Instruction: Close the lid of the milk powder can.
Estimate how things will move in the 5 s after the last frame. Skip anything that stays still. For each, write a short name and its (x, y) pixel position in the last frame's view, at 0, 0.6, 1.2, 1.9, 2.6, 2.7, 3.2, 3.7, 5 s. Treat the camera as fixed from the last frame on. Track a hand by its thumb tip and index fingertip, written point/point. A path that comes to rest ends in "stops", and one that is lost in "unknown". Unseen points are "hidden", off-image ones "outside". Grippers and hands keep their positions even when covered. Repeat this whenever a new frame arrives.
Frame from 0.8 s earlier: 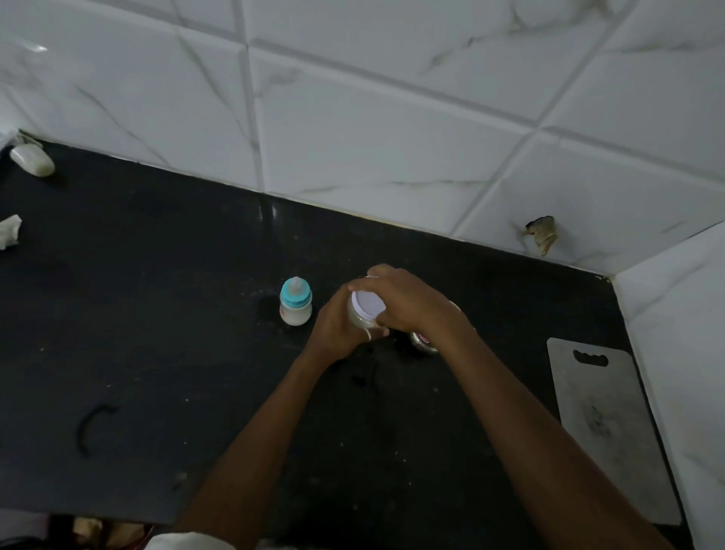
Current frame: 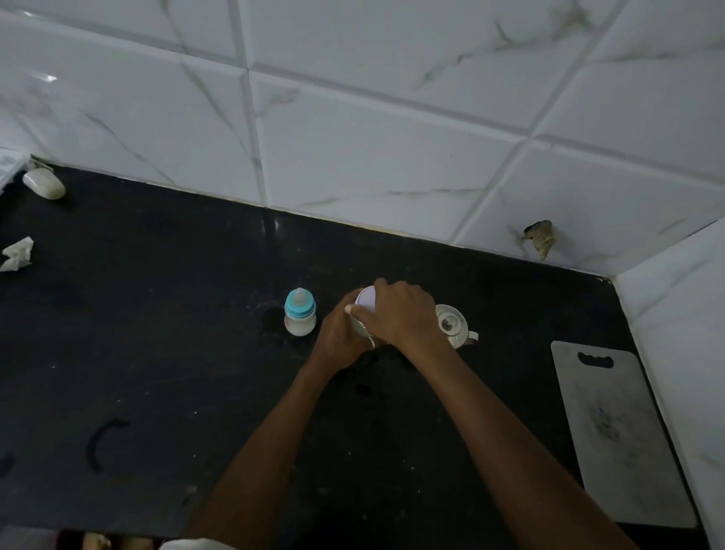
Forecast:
left hand: (384, 338)/(365, 294) (387, 342)/(365, 297) (371, 339)/(362, 300) (382, 337)/(364, 291) (383, 341)/(368, 303) (375, 341)/(366, 301) (376, 337)/(363, 296) (329, 331)/(324, 316) (389, 335)/(356, 281)
right hand: (349, 305)/(380, 285) (380, 330)/(352, 296) (364, 326)/(357, 275) (352, 312)/(378, 284) (384, 329)/(355, 291) (375, 328)/(358, 287) (361, 327)/(360, 277) (374, 326)/(359, 285) (364, 323)/(360, 281)

